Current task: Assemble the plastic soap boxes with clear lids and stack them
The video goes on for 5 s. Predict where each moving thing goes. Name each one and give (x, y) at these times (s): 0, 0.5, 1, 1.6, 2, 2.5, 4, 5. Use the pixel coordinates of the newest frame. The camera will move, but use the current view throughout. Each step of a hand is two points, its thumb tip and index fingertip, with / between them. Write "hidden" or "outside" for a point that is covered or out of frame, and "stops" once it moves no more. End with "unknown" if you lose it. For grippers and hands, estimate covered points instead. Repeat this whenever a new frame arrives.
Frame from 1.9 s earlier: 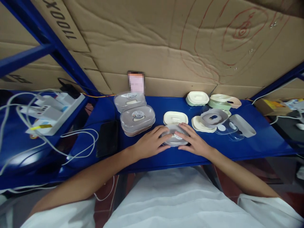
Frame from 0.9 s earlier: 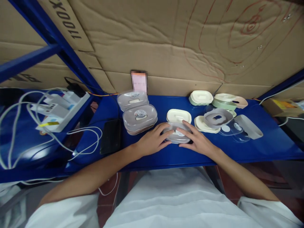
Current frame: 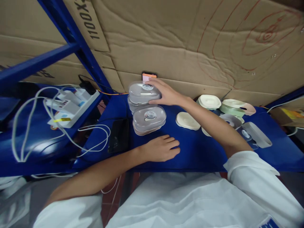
cream soap box base: (188, 121) (188, 121) (184, 130) (183, 134) (186, 141) (186, 139) (183, 134) (189, 134)
grey slotted soap box insert: (231, 121) (231, 121) (231, 121) (195, 114) (194, 111) (183, 117) (184, 113) (184, 113)
cream soap box base: (206, 132) (206, 132) (206, 132) (206, 132) (206, 132) (206, 132) (206, 132) (205, 124)
left hand: (176, 152)/(175, 151) (176, 151)/(174, 150) (175, 145)/(179, 139) (174, 146)/(175, 143) (175, 152)/(176, 149) (174, 150)/(175, 147) (174, 143)/(172, 143) (178, 144)/(174, 143)
right hand: (149, 105)/(143, 84) (165, 98)/(162, 84) (201, 130)/(193, 124) (201, 120)/(199, 121) (200, 116)/(198, 114) (188, 128)/(183, 121) (199, 124)/(196, 112) (199, 133)/(193, 127)

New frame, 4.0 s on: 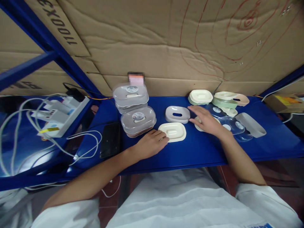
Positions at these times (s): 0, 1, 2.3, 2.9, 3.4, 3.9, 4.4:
cream soap box base: (201, 125) (195, 119) (192, 117) (188, 118) (189, 115) (189, 119) (190, 120)
clear lid with sticker: (228, 127) (228, 127) (228, 127) (228, 127) (228, 127) (221, 125) (217, 124)
right hand: (191, 120)/(187, 109) (192, 129)/(186, 123) (188, 127)/(182, 120) (191, 127)/(187, 119) (201, 118)/(198, 116) (195, 127)/(192, 126) (212, 130)/(212, 122)

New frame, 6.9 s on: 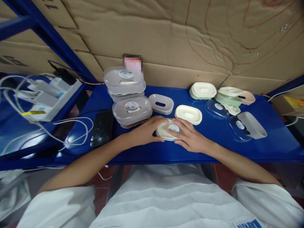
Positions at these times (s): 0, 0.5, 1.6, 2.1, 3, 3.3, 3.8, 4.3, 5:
grey slotted soap box insert: (161, 104) (161, 104) (171, 127) (172, 127) (171, 126) (171, 125) (163, 98) (158, 95) (158, 95)
clear lid with sticker: (170, 129) (194, 106) (193, 104) (193, 104) (172, 124) (172, 123) (164, 96) (158, 93) (158, 93)
left hand: (164, 141)/(170, 121) (164, 140)/(169, 127) (165, 137)/(168, 133) (166, 135)/(168, 131) (168, 136)/(169, 116) (167, 136)/(169, 115) (167, 135)/(174, 126) (167, 137)/(172, 130) (168, 142)/(170, 138)
right hand: (176, 142)/(167, 132) (195, 114)/(192, 104) (180, 140)/(173, 134) (195, 110)/(194, 100) (180, 138)/(174, 124) (180, 137)/(173, 125) (169, 105)/(166, 96) (156, 83)/(148, 77) (140, 94)/(137, 66)

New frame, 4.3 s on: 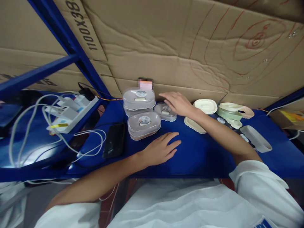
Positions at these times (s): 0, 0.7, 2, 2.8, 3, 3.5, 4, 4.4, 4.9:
grey soap box with clear lid: (139, 99) (140, 99) (176, 123) stops
cream soap box base: (195, 125) (195, 125) (198, 126) (182, 150) (181, 149) (180, 148) (176, 147) (178, 146) (182, 153)
cream soap box base: (206, 106) (206, 106) (206, 106) (206, 106) (206, 106) (197, 129) (203, 121) stops
green slotted soap box insert: (203, 112) (203, 112) (203, 112) (203, 112) (203, 112) (203, 112) (204, 108) (200, 119) (184, 143)
left hand: (175, 149)/(180, 143) (175, 154)/(177, 150) (175, 150)/(180, 142) (176, 159)/(173, 158) (176, 160)/(172, 159) (176, 160)/(171, 158) (174, 160)/(171, 158) (175, 157)/(174, 156) (173, 150)/(180, 151)
right hand: (165, 100)/(158, 95) (152, 110)/(151, 88) (200, 136)/(196, 128) (206, 120)/(203, 110) (207, 115)/(205, 111) (199, 141)/(195, 138) (209, 116)/(206, 112) (210, 125)/(208, 123) (195, 154)/(192, 152)

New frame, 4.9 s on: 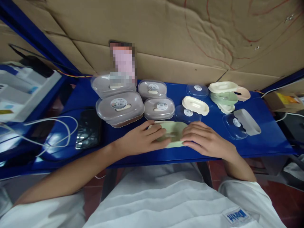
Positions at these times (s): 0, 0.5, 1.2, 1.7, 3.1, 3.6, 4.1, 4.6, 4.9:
cream soap box base: (170, 141) (165, 129) (163, 126) (168, 129) (171, 133) hidden hidden hidden hidden
green slotted soap box insert: (171, 133) (167, 128) (163, 126) (168, 128) (171, 132) (169, 133) (169, 133) (171, 89) (153, 81)
clear lid with sticker: (188, 115) (188, 115) (188, 115) (188, 115) (192, 115) (170, 129) (171, 129) (172, 84) (153, 77)
left hand: (160, 138)/(168, 138) (159, 139)/(162, 130) (158, 138)/(163, 129) (161, 139)/(165, 134) (162, 143)/(166, 134) (163, 143)/(170, 125) (163, 143)/(170, 127) (164, 148)/(174, 148) (163, 144)/(170, 142)
right hand: (184, 143)/(180, 140) (175, 142)/(169, 135) (176, 136)/(165, 133) (201, 110)/(199, 100) (190, 128)/(188, 112) (174, 144)/(163, 136) (174, 145)/(164, 131) (174, 104)/(172, 78) (157, 94)/(153, 72)

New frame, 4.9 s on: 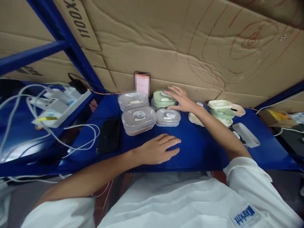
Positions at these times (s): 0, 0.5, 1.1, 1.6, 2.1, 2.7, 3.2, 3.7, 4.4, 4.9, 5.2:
cream soap box base: (196, 119) (195, 131) (182, 143) (183, 143) (182, 139) (183, 139) (182, 140) (181, 139) hidden hidden hidden
cream soap box base: (220, 104) (220, 104) (209, 108) (189, 110) stops
green slotted soap box insert: (222, 113) (222, 113) (222, 113) (221, 112) (199, 130) (180, 140) (180, 141) (179, 141) (177, 139) (184, 138) (171, 113)
clear lid with sticker: hidden hidden hidden hidden (214, 110) (214, 110) (213, 112) (202, 116) (179, 134) (185, 132) (171, 110)
left hand: (171, 151)/(178, 150) (172, 152)/(182, 143) (170, 155)/(170, 150) (170, 155)/(170, 149) (169, 150)/(170, 148) (170, 152)/(171, 148) (169, 152)/(170, 148) (170, 149)/(180, 142) (169, 148)/(171, 143) (170, 154)/(174, 155) (170, 148)/(176, 149)
right hand: (167, 109)/(164, 92) (196, 129)/(190, 128) (202, 113)/(199, 110) (217, 116)/(224, 116) (204, 135)/(204, 134) (195, 131)/(190, 132) (209, 118)/(211, 107) (204, 122)/(201, 113) (182, 151)/(174, 133) (190, 147)/(180, 127) (175, 122)/(170, 106)

